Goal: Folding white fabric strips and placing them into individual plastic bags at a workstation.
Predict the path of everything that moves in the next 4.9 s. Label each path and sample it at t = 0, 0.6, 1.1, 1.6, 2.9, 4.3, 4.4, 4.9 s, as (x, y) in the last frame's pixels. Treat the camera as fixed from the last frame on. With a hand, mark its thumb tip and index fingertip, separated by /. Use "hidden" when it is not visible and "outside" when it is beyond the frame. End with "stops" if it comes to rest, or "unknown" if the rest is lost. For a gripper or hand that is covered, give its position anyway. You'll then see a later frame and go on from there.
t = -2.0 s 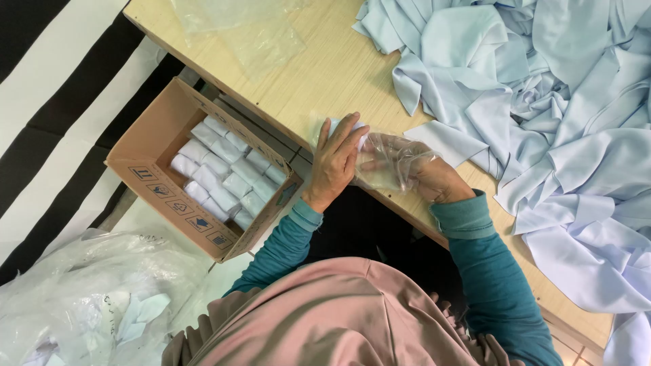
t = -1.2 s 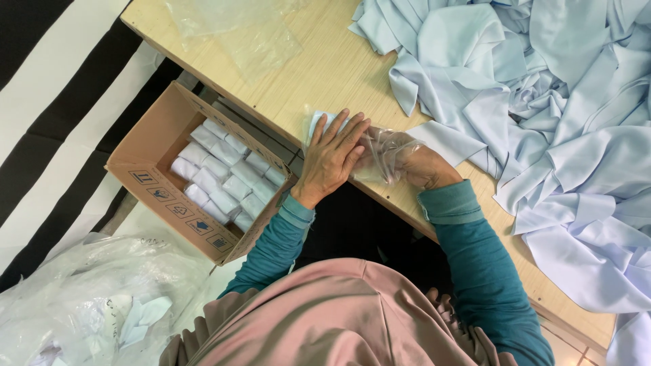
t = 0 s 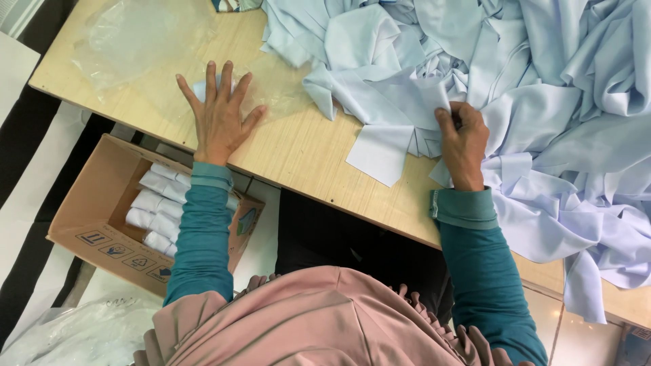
layered white fabric strip: (412, 117) (447, 126) (443, 134) (441, 136) (426, 184) (433, 177) (432, 178) (433, 188)
left hand: (265, 106)/(251, 75) (390, 152)/(389, 124) (384, 120)/(382, 117) (382, 61)/(367, 23) (398, 180)/(407, 171) (384, 157)/(401, 157) (377, 160)/(392, 159) (360, 216)/(356, 209)
right hand: (441, 113)/(443, 111) (512, 118)/(502, 117) (511, 142)/(508, 142) (504, 141)/(499, 146) (457, 189)/(448, 177) (428, 218)/(445, 199) (430, 221)/(439, 212) (430, 259)/(433, 252)

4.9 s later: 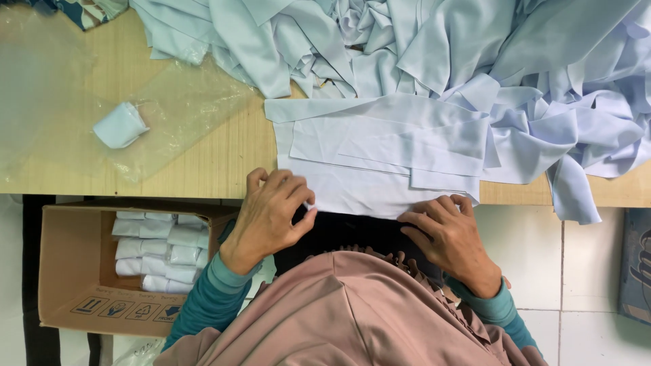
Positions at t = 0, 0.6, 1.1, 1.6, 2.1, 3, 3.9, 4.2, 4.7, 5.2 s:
left hand: (315, 209)/(309, 204) (341, 135)/(335, 104) (338, 139)/(336, 129) (367, 147)/(359, 143) (344, 145)/(336, 142) (337, 183)/(332, 167) (273, 183)/(296, 174) (275, 183)/(297, 185) (305, 217)/(297, 194) (294, 182)/(289, 175)
right hand: (403, 225)/(404, 218) (426, 163)/(428, 145) (504, 160)/(502, 149) (408, 170)/(419, 153) (403, 170)/(398, 151) (419, 181)/(434, 146) (468, 209)/(443, 190) (461, 204)/(444, 192) (463, 198)/(451, 192) (453, 156)/(457, 159)

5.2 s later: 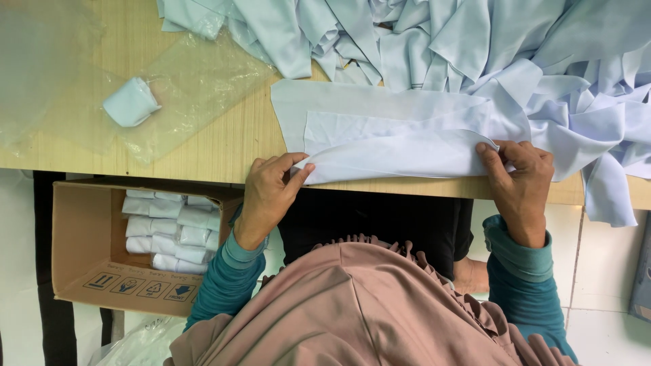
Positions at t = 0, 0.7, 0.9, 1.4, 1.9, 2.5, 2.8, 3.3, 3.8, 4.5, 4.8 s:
layered white fabric strip: (392, 135) (388, 132) (383, 131) (387, 131) (389, 145) (389, 151) (390, 152) (382, 152) stops
left hand: (312, 168)/(307, 160) (303, 153)/(293, 140) (303, 152)/(285, 112) (297, 96)/(295, 88) (292, 135)/(291, 131) (290, 164)/(292, 158) (293, 174)/(295, 166) (293, 171)/(295, 167) (298, 168)/(297, 165) (301, 150)/(299, 145) (306, 178)/(304, 176)
right hand: (483, 147)/(486, 150) (470, 134)/(492, 117) (470, 135)/(484, 109) (469, 134)/(484, 120) (481, 132)/(483, 129) (498, 133)/(490, 128) (504, 138)/(491, 136) (422, 167)/(436, 166) (399, 156)/(403, 155) (393, 169)/(369, 160) (391, 165)/(379, 162)

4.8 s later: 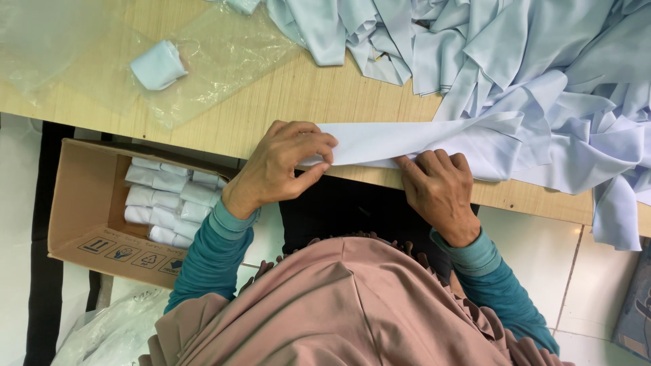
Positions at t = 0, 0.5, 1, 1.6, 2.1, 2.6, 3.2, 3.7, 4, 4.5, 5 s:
layered white fabric strip: (409, 145) (408, 147) (409, 148) (427, 149) (423, 151) (420, 152) (401, 147) (388, 148) (394, 148) (397, 148) (407, 151)
left hand: (328, 164)/(328, 161) (321, 166)/(317, 164) (395, 150)/(413, 132) (401, 161)/(422, 139) (402, 166)/(451, 147) (406, 163)/(447, 149) (369, 151)/(386, 132) (329, 151)/(318, 123) (328, 146)/(318, 139) (326, 151)/(314, 127) (332, 149)/(317, 145)
right hand: (411, 163)/(399, 159) (407, 160)/(404, 154) (403, 159)/(406, 156) (520, 140)/(516, 130) (510, 161)/(505, 157) (489, 144)/(500, 131) (417, 144)/(436, 108) (412, 151)/(409, 120) (411, 151)/(412, 118) (406, 147)/(374, 132) (390, 157)/(341, 143)

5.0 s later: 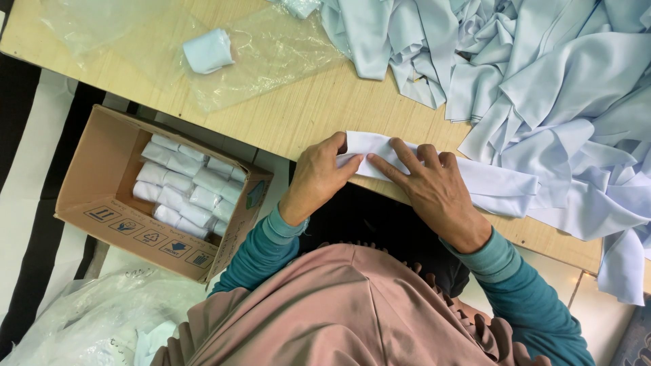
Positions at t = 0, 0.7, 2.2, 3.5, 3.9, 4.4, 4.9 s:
layered white fabric strip: (435, 174) (451, 176) (462, 178) (467, 180) (465, 185) (466, 177) (441, 149)
left hand: (363, 160)/(348, 154) (386, 183)/(394, 150) (393, 175)/(410, 156) (410, 169)/(423, 158) (407, 174)/(420, 166) (403, 200)/(413, 189) (414, 199)/(417, 189)
right hand: (417, 176)/(373, 155) (428, 172)/(400, 158) (429, 175)/(405, 156) (459, 159)/(457, 148) (518, 183)/(534, 187) (511, 149)/(523, 146) (450, 85)/(454, 78)

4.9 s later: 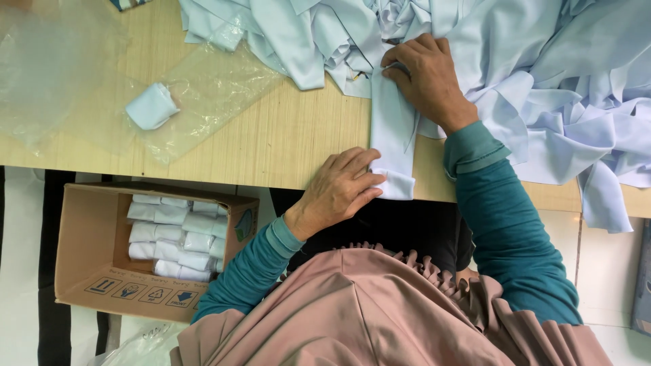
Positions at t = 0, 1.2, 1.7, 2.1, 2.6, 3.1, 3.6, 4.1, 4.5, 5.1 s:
layered white fabric strip: (394, 134) (395, 129) (395, 120) (392, 119) (393, 120) (395, 118) (390, 138) stops
left hand: (380, 190)/(381, 180) (385, 171)/(389, 163) (392, 160)/(395, 139) (387, 147)/(396, 128) (385, 145)/(389, 124) (387, 147)/(380, 138) (360, 114)/(361, 86) (370, 99)/(372, 96) (377, 98)/(379, 93) (380, 99)/(382, 101)
right hand: (386, 71)/(387, 64) (403, 188)/(395, 174) (408, 153)/(410, 138) (408, 142)/(410, 134) (409, 137)/(408, 132) (403, 161)/(391, 147) (408, 179)/(393, 169) stops

